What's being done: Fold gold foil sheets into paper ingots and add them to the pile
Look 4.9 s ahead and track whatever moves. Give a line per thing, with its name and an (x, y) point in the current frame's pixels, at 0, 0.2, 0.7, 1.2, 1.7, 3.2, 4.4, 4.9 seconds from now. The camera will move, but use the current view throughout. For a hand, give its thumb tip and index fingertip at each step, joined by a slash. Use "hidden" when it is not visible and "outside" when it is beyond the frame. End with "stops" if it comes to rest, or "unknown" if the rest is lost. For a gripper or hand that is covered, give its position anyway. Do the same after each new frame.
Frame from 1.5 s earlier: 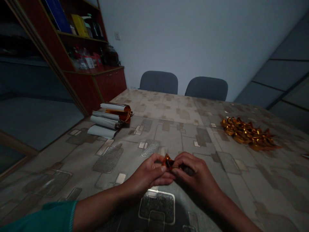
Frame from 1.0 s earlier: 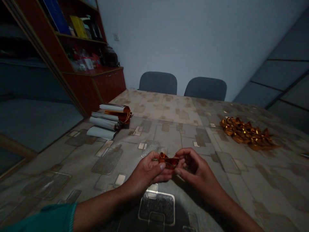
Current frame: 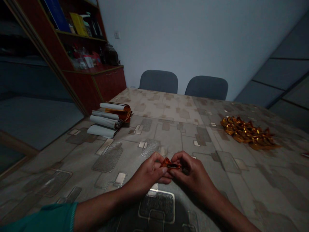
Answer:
folded gold foil ingot: (170, 164) (168, 161) (168, 163) (169, 162) (170, 158) (168, 157) (170, 158) (172, 165)
left hand: (172, 166)/(164, 165) (170, 163)/(164, 162) (172, 165)/(165, 165) (170, 166)/(165, 164) (169, 162)/(164, 157) (168, 161)/(164, 161) (168, 161)/(165, 163) (168, 164)/(168, 164)
right hand: (170, 170)/(172, 167) (172, 170)/(173, 161) (171, 169)/(174, 169) (173, 168)/(174, 170) (175, 165)/(176, 170) (170, 167)/(169, 166) (171, 165)/(171, 168) (180, 158)/(170, 172)

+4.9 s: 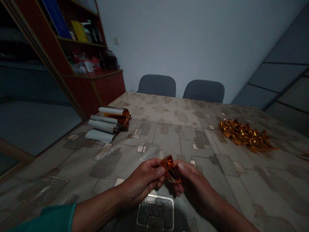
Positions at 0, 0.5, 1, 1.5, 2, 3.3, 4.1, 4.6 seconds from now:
folded gold foil ingot: (170, 169) (174, 183) (171, 177) (174, 180) (172, 179) (170, 178) (169, 188) (171, 187)
left hand: (167, 168)/(166, 168) (171, 179)/(172, 182) (168, 177)/(171, 178) (169, 179)/(174, 180) (170, 179)/(175, 182) (168, 179)/(174, 183) (171, 187)/(172, 196) (168, 188)/(174, 194)
right hand: (179, 162)/(169, 176) (175, 173)/(173, 188) (174, 175)/(168, 182) (174, 172)/(171, 182) (174, 173)/(169, 184) (174, 185)/(176, 179) (173, 189)/(169, 180) (171, 188)/(172, 179)

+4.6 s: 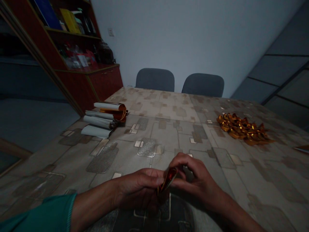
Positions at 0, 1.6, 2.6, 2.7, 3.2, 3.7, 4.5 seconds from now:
right hand: (167, 182)/(168, 172) (171, 186)/(169, 184) (171, 165)/(167, 174) (172, 165)/(167, 175) (173, 168)/(167, 178) (172, 167)/(166, 174) (170, 174)/(166, 157)

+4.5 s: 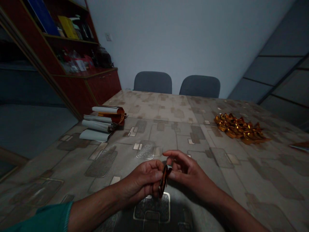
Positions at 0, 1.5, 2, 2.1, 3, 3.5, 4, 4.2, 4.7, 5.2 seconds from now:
folded gold foil ingot: (164, 180) (164, 160) (164, 160) (164, 160) (165, 160) (165, 161) (164, 161) (164, 162) (165, 165) (164, 172)
left hand: (163, 174)/(164, 173) (163, 162)/(160, 165) (164, 163)/(158, 167) (165, 164)/(158, 168) (165, 163)/(161, 167) (164, 164)/(162, 167) (165, 165)/(162, 169) (164, 163)/(163, 165) (163, 168)/(164, 166) (162, 174)/(167, 170)
right hand: (168, 175)/(165, 158) (162, 175)/(164, 182) (170, 166)/(176, 175) (170, 166)/(176, 175) (164, 167)/(169, 172) (168, 167)/(172, 174) (167, 165)/(169, 170) (169, 162)/(170, 166) (168, 175)/(170, 176) (174, 164)/(167, 172)

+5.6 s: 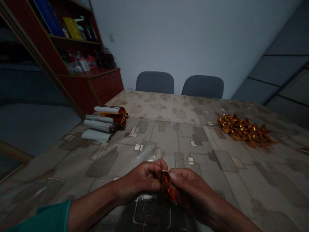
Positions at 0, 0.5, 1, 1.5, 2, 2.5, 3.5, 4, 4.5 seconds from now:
folded gold foil ingot: (167, 185) (168, 183) (167, 190) (169, 190) (170, 192) (168, 187) stops
left hand: (163, 186)/(162, 185) (166, 185)/(172, 190) (166, 188)/(163, 190) (169, 190)/(172, 195) (168, 189)/(165, 190) (168, 190)/(163, 187) (164, 188)/(167, 184) (165, 185)/(162, 183) (166, 183)/(164, 177)
right hand: (170, 174)/(170, 191) (170, 184)/(169, 178) (167, 187)/(172, 195) (172, 180)/(172, 184) (168, 183)/(170, 188) (168, 185)/(170, 190) (173, 184)/(170, 188) (173, 183)/(169, 185) (170, 186)/(164, 184)

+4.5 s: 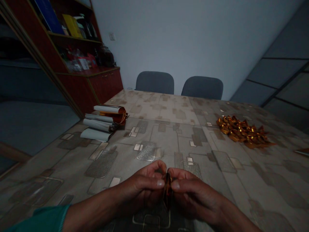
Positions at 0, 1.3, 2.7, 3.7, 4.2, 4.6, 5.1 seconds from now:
folded gold foil ingot: (168, 189) (165, 182) (166, 181) (165, 185) (165, 180) stops
left hand: (166, 183)/(164, 177) (169, 179)/(161, 176) (164, 173)/(164, 170) (163, 174)/(163, 173) (164, 171)/(163, 168) (168, 173)/(160, 173) (167, 169)/(160, 173)
right hand: (169, 186)/(163, 184) (168, 177)/(169, 182) (169, 175)/(171, 181) (169, 176)/(170, 181) (169, 170)/(173, 182) stops

